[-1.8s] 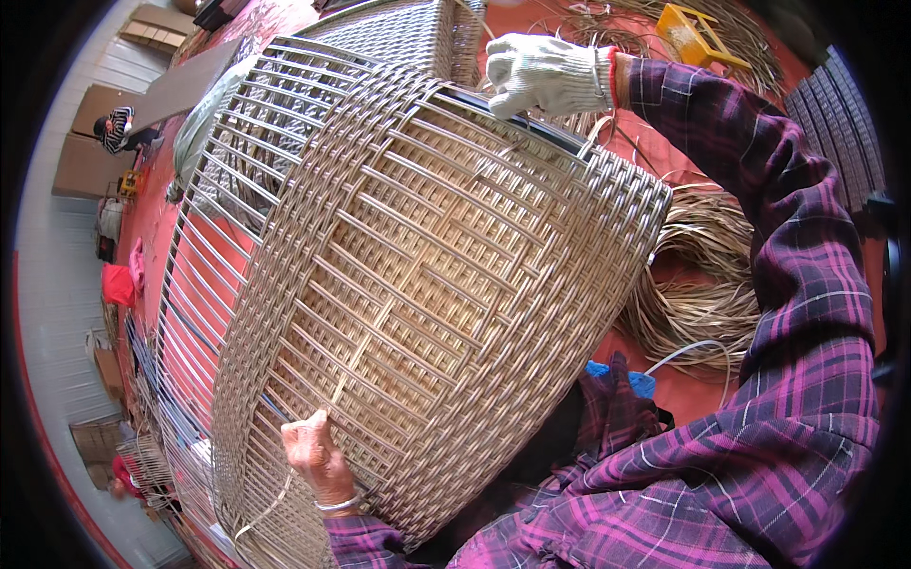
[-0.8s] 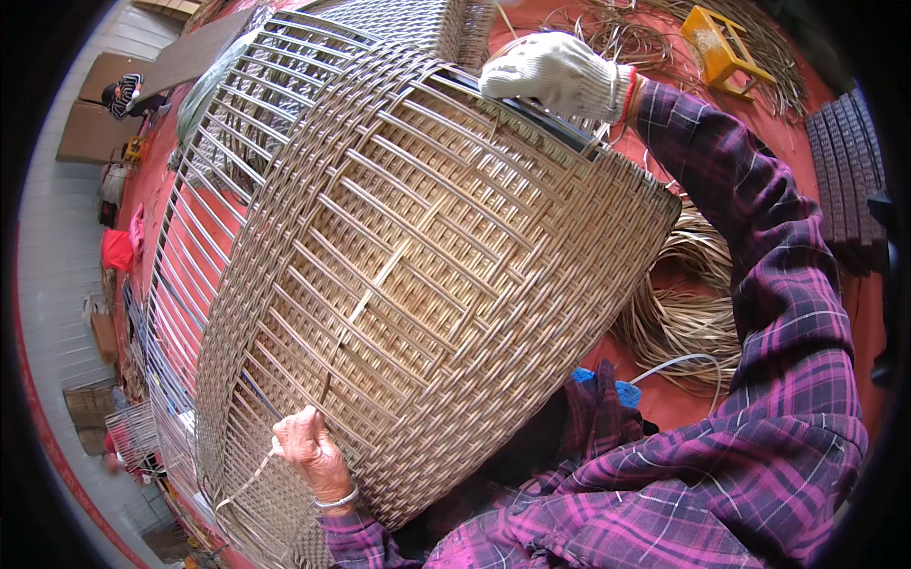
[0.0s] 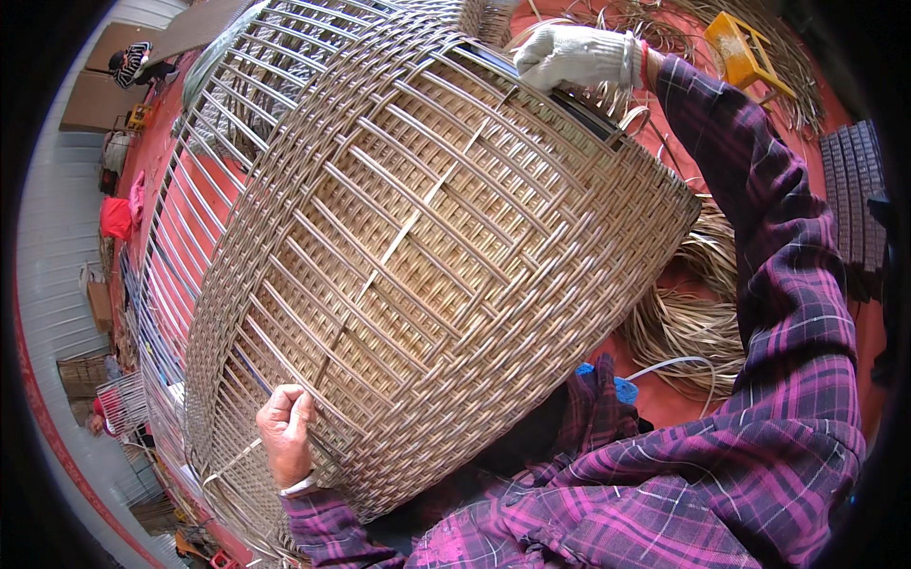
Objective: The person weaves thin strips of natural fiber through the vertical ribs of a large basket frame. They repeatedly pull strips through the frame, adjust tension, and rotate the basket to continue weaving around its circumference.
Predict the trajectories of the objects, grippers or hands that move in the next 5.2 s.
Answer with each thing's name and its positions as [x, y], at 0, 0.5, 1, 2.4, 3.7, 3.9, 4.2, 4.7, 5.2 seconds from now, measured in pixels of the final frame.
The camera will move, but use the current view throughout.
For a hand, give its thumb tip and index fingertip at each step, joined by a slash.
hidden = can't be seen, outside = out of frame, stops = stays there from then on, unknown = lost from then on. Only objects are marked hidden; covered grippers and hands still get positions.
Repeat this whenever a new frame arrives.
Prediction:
thin tan weaving strip: [403, 232] [357, 226] [301, 347] [276, 443] [270, 452] [264, 436] [264, 436] [244, 462] [243, 465]
left hand: [306, 392]/[308, 398] [271, 360]/[270, 361] [297, 375]/[297, 357] [267, 453]/[263, 446] [227, 479]/[235, 485] [210, 489]/[218, 493] [219, 486]/[229, 489] [233, 482]/[229, 473] [236, 477]/[236, 470]
right hand: [534, 83]/[549, 80] [459, 15]/[456, 9] [470, 104]/[452, 65] [298, 417]/[304, 409] [289, 432]/[294, 429] [287, 435]/[273, 428] [293, 439]/[265, 438] [291, 436]/[266, 438] [290, 432]/[266, 434]

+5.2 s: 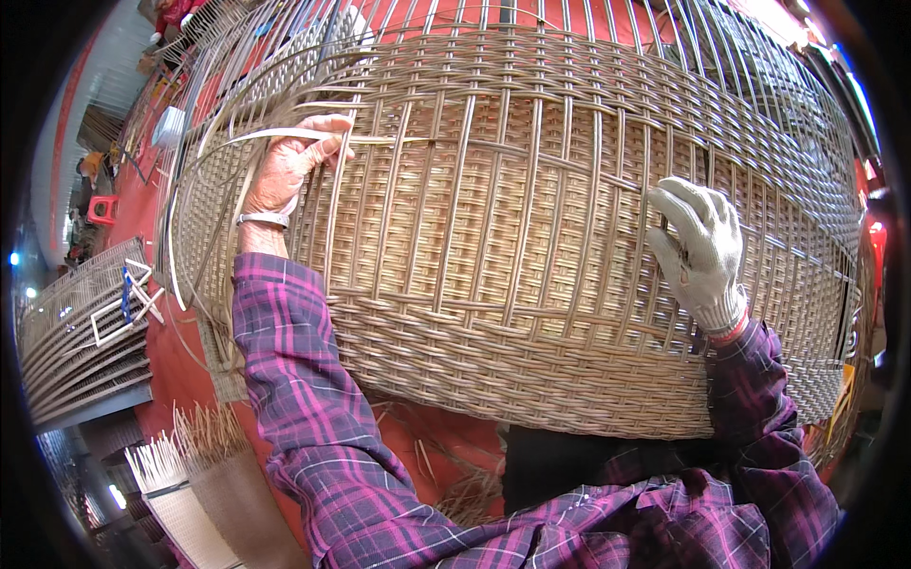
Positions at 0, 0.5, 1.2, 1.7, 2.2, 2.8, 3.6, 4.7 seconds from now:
thin tan weaving strip: [373, 141] [376, 142] [405, 120] [397, 105] [366, 119] [388, 92] [739, 157] [814, 223]
left hand: [337, 138]/[344, 132] [343, 127]/[341, 136] [329, 87]/[320, 105] [276, 110]/[292, 103] [259, 87]/[266, 97] [248, 97]/[260, 101] [698, 141]/[706, 139] [806, 229]/[809, 224]
right hand: [660, 230]/[657, 194] [659, 230]/[656, 192] [648, 216]/[657, 176] [636, 230]/[644, 220] [647, 237]/[664, 243] [659, 228]/[663, 228] [786, 220]/[786, 221] [839, 256]/[839, 243]

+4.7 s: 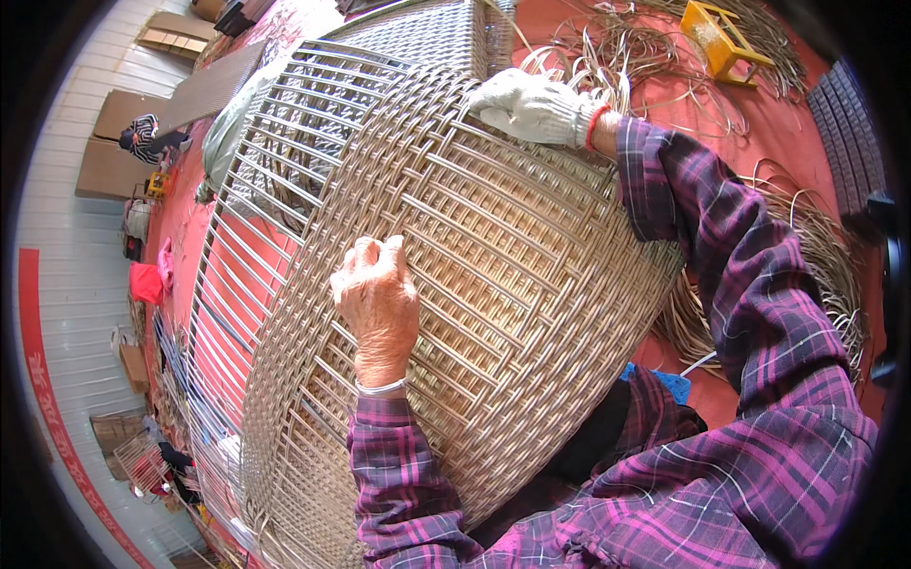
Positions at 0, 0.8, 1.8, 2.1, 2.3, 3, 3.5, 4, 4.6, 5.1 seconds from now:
thin tan weaving strip: [406, 213] [407, 187] [406, 191] hidden hidden hidden hidden hidden hidden hidden
pair of long tan weaving strips: hidden hidden hidden hidden hidden hidden [646, 145] [642, 128] [634, 122] [643, 103]
left hand: [398, 256]/[396, 243] [398, 206]/[398, 203] [396, 221]/[395, 212] [407, 236]/[406, 219] [507, 280]/[498, 247] [581, 331]/[551, 272] [608, 253]/[595, 203] [579, 253]/[582, 210] [487, 105]/[494, 112] [454, 53]/[459, 63]
right hand: [484, 117]/[471, 105] [445, 127]/[438, 127] [493, 104]/[481, 99] [534, 119]/[515, 112] [602, 159]/[576, 140] [648, 158]/[628, 147] [653, 215]/[629, 181] [626, 160]/[624, 178] [632, 186]/[618, 187] [644, 132]/[615, 149]

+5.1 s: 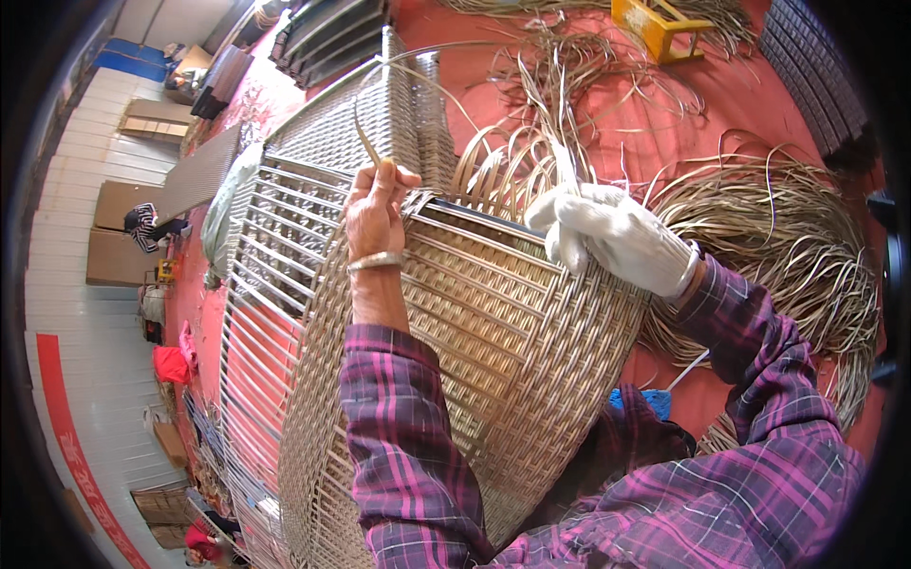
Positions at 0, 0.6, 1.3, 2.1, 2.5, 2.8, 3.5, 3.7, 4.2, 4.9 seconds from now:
pair of long tan weaving strips: [564, 164] [365, 87] [105, 302] [458, 440] [679, 334] [698, 320] [408, 377] [445, 367] [471, 300] [491, 414]
left hand: [384, 158]/[392, 165] [281, 152]/[323, 149] unknown
right hand: [558, 208]/[538, 228] [346, 146]/[329, 171] unknown

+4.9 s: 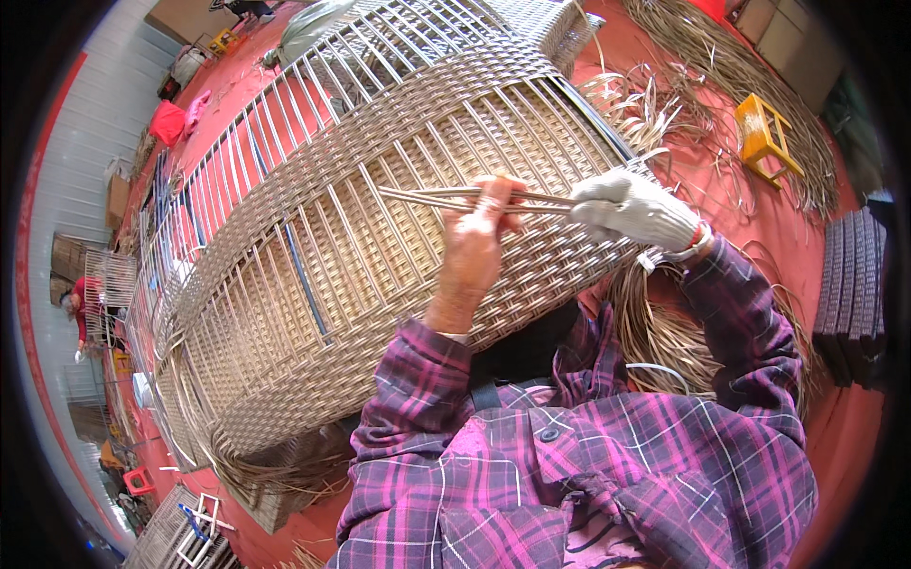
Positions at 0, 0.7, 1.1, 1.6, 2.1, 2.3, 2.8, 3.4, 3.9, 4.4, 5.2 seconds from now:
pair of long tan weaving strips: [534, 203] [546, 204] [561, 217] [613, 179] [612, 140] [609, 140] [592, 157] [588, 148] [554, 171] [561, 158] [527, 171]
left hand: [495, 177]/[516, 183] [515, 199]/[521, 187] [540, 205]/[544, 186] [604, 178]/[608, 170] [606, 129]/[606, 125] [609, 134]/[608, 135] [588, 154]/[586, 163] [584, 147]/[581, 148] [545, 169]/[540, 175] [558, 153]/[558, 159] [526, 163]/[526, 162]
right hand: [573, 215]/[573, 221] [562, 205]/[562, 229] [572, 241]/[582, 256] [631, 191]/[627, 176] [623, 147]/[614, 142] [620, 143]/[610, 146] [604, 156]/[595, 142] [596, 140]/[593, 146] [571, 172]/[560, 163] [568, 156]/[566, 154] [542, 174]/[539, 174]

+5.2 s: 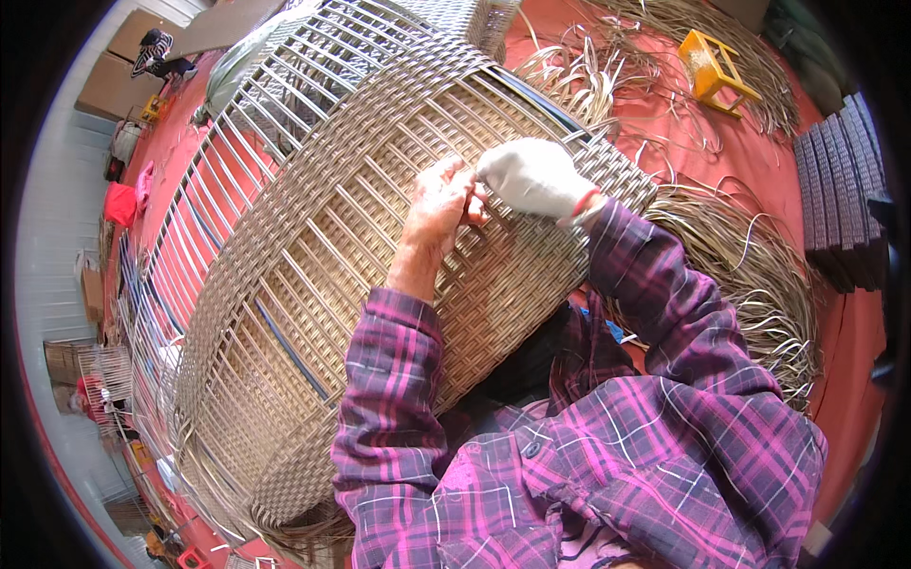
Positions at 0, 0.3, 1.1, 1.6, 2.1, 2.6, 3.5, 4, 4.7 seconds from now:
pair of long tan weaving strips: [475, 176] [487, 187] [452, 200] [430, 231] [401, 251] [395, 252] [373, 272] [325, 333] [311, 338]
left hand: [472, 170]/[473, 167] [470, 189]/[464, 198] [437, 204]/[436, 216] [400, 229]/[387, 208] [377, 267]/[378, 274] [383, 243]/[386, 234] [362, 269]/[368, 266] [317, 342]/[316, 333] [294, 352]/[298, 359]
right hand: [492, 176]/[489, 177] [496, 153]/[487, 133] [464, 191]/[454, 178] [443, 220]/[432, 219] [419, 204]/[401, 185] [408, 243]/[403, 243] [379, 273]/[377, 272] [335, 329]/[325, 322] [312, 317]/[294, 304]

